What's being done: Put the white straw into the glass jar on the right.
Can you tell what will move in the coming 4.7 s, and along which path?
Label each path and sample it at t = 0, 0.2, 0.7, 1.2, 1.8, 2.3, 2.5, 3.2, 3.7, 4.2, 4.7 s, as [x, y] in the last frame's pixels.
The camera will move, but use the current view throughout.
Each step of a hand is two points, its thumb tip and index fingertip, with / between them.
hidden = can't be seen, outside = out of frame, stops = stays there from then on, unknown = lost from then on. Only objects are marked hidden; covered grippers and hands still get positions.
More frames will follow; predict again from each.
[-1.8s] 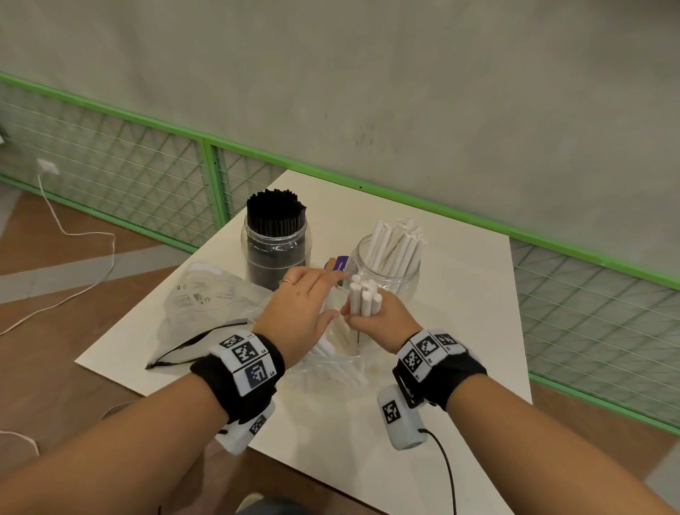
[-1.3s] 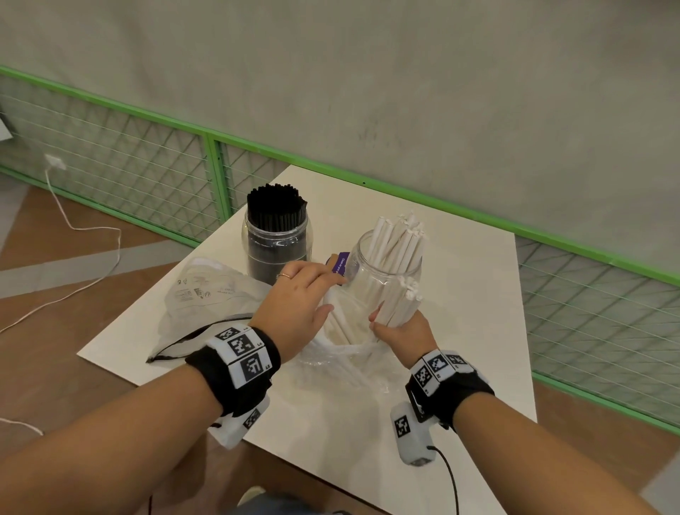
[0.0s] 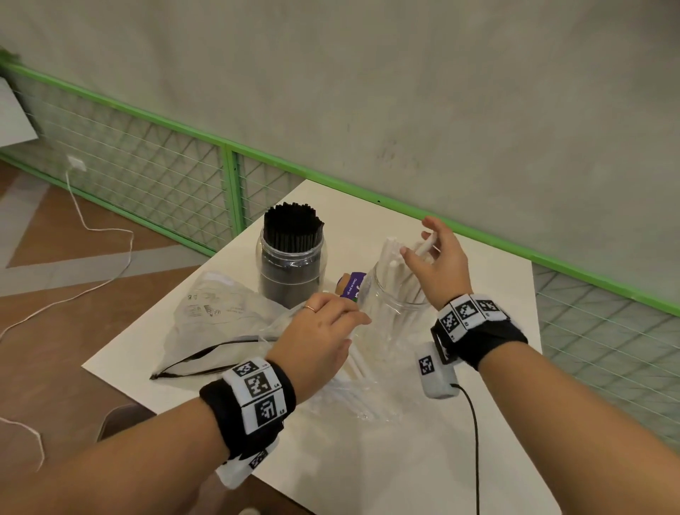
bunch of white wrapped straws: hidden hidden hidden hidden [355, 339] [350, 347] [357, 344] [396, 353] [483, 231] [421, 260] hidden
clear plastic straw package: [359, 384] [361, 383] [363, 382] [362, 382] [350, 397] [349, 404] [346, 401] [352, 395] [359, 393] stops
left hand: [348, 340]/[367, 319] [348, 339]/[368, 316] [348, 335]/[369, 316] [349, 338]/[366, 302] [353, 339]/[363, 312] [360, 364]/[354, 293] [351, 357]/[355, 301] [340, 332]/[350, 315] [345, 334]/[357, 317] stops
right hand: [405, 248]/[421, 222] [379, 257]/[388, 232] [392, 260]/[405, 240] [396, 250]/[410, 222] [330, 366]/[331, 323] [326, 363]/[329, 337] [331, 362]/[338, 343] [368, 371]/[373, 368] [452, 224]/[459, 226] [407, 250]/[434, 232] [370, 268]/[377, 237]

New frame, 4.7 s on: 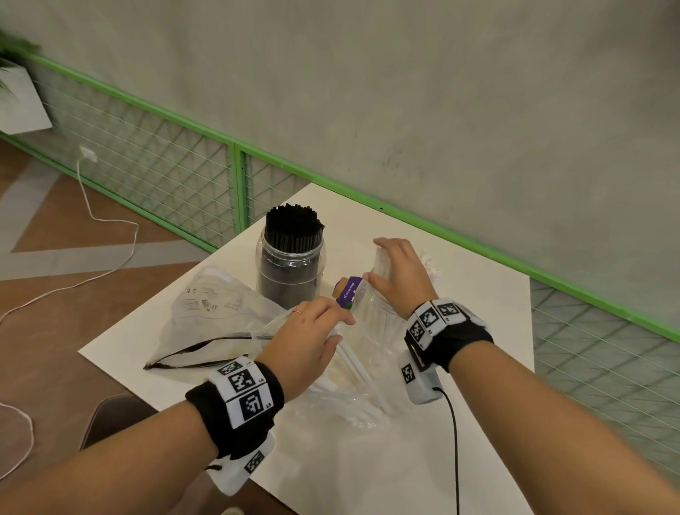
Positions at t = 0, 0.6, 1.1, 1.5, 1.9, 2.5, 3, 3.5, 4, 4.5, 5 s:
bunch of white wrapped straws: hidden hidden hidden hidden hidden [355, 312] [462, 241] hidden hidden hidden hidden
clear plastic straw package: [348, 391] [346, 391] [350, 387] [350, 387] [343, 394] [335, 392] [344, 386] [343, 388] [332, 398] [315, 390] [322, 394]
left hand: [339, 336]/[353, 321] [338, 336]/[352, 322] [339, 339]/[354, 325] [335, 334]/[350, 322] [337, 338]/[353, 322] [323, 338]/[336, 325] [330, 333]/[343, 321] [330, 334]/[344, 323] [334, 325]/[344, 320] [291, 394]/[286, 331] [302, 382]/[294, 364]
right hand: [366, 272]/[374, 243] [394, 284]/[400, 253] [377, 276]/[397, 244] [391, 271]/[406, 241] [340, 363]/[349, 330] [339, 322]/[350, 326] [468, 212]/[458, 223] [417, 252]/[432, 240] [313, 375]/[320, 309] [318, 354]/[324, 343] [323, 374]/[323, 346]

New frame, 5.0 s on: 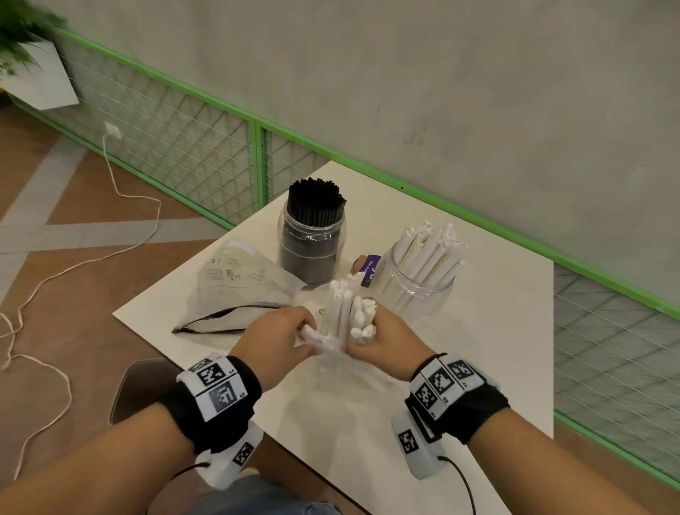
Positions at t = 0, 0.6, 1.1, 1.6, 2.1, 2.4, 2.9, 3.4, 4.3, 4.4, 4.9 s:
bunch of white wrapped straws: [362, 322] [388, 318] [439, 320] [420, 332] [519, 217] [464, 234] [441, 237] [420, 254] hidden hidden hidden
clear plastic straw package: [342, 361] [351, 366] [365, 367] [367, 380] [381, 377] [380, 376] [388, 377] [385, 378] [384, 378] [384, 380] [368, 369]
left hand: [323, 349]/[316, 332] [332, 349]/[336, 319] [341, 353]/[325, 325] [340, 355]/[333, 321] [338, 347]/[326, 324] [340, 344]/[329, 320] [340, 344]/[331, 320] [341, 342]/[335, 315] [342, 347]/[336, 323] [343, 348]/[341, 321] [360, 343]/[355, 311]
right hand: [344, 342]/[344, 316] [366, 330]/[367, 319] [419, 295]/[430, 275] [397, 333]/[403, 324] [503, 196]/[506, 196] [446, 220]/[447, 224] [450, 186]/[465, 173] [422, 226]/[417, 213] [415, 333]/[433, 316] [398, 333]/[410, 316] [352, 322]/[352, 307]

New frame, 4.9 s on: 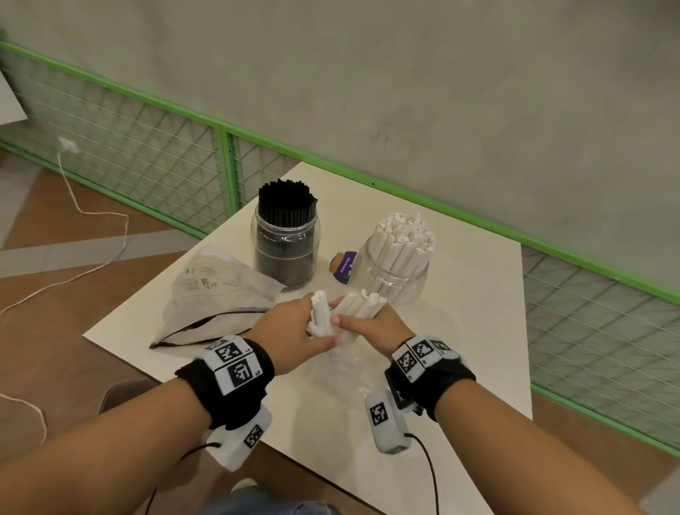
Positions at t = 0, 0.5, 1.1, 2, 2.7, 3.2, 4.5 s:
bunch of white wrapped straws: [356, 313] [438, 241] [441, 218] hidden hidden hidden hidden
bunch of white wrapped straws: [321, 316] [322, 306] [323, 304] [320, 303] [350, 299] [409, 333] [442, 217]
clear plastic straw package: [351, 361] [367, 351] [370, 349] [369, 345] [350, 325] [353, 344] [371, 331]
left hand: [341, 337]/[334, 307] [334, 308]/[323, 307] [334, 308]/[323, 306] [333, 308]/[324, 306] [341, 314]/[326, 288] [336, 347]/[331, 327] [335, 332]/[331, 314]
right hand: [332, 318]/[331, 303] [450, 197]/[428, 210] [436, 190]/[440, 191] [397, 240]/[397, 225] [332, 308]/[336, 304] [381, 334]/[382, 332] [431, 188]/[453, 176]

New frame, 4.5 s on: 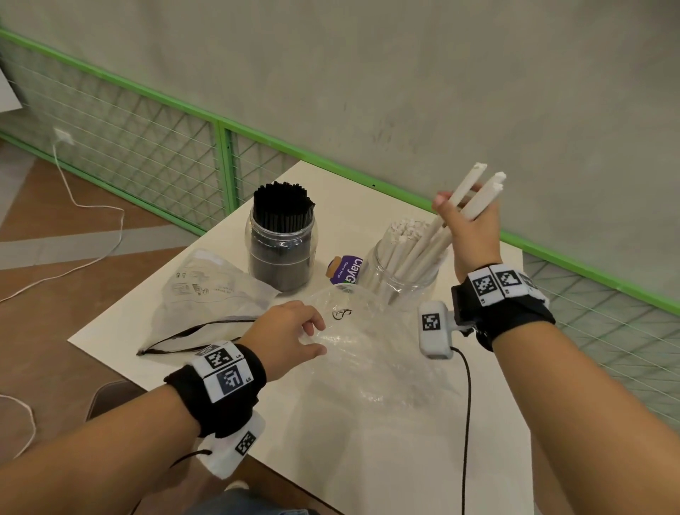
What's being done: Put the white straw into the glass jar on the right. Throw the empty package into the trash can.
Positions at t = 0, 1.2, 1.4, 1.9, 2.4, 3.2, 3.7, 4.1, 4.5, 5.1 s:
clear plastic straw package: [367, 345] [362, 344] [363, 346] [363, 354] [356, 353] [356, 365] [357, 346] [369, 344] [352, 339] hidden
left hand: [329, 346]/[326, 326] [326, 345]/[321, 326] [327, 347]/[322, 328] [322, 344]/[319, 325] [323, 343]/[315, 295] [358, 327]/[345, 333] [346, 341]/[357, 324] [356, 356]/[328, 282] [386, 377]/[353, 301] unknown
right hand: [434, 198]/[457, 185] [391, 277]/[414, 235] [391, 260]/[420, 222] [391, 259]/[409, 227] [372, 381]/[395, 306] [351, 385]/[347, 354] [345, 395]/[402, 306] [381, 374]/[390, 367] [338, 372]/[354, 324] unknown

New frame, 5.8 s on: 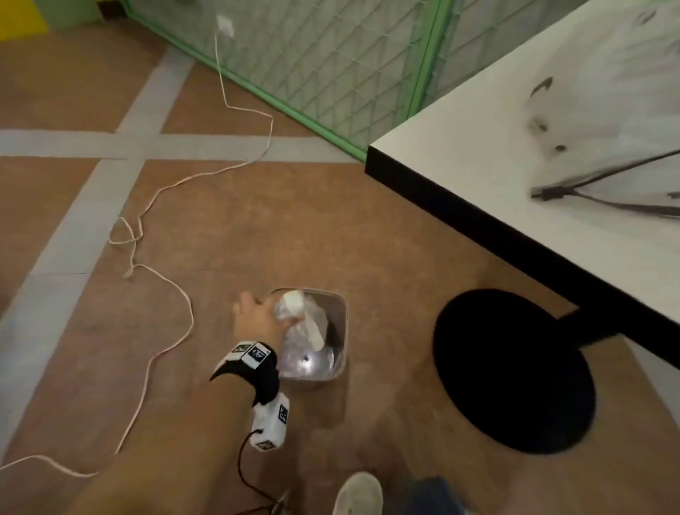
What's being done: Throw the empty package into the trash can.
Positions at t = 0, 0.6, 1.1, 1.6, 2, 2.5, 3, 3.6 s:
frosted bag with black zipper: [616, 122] [616, 122] [616, 122] [616, 122] [654, 153] outside outside outside

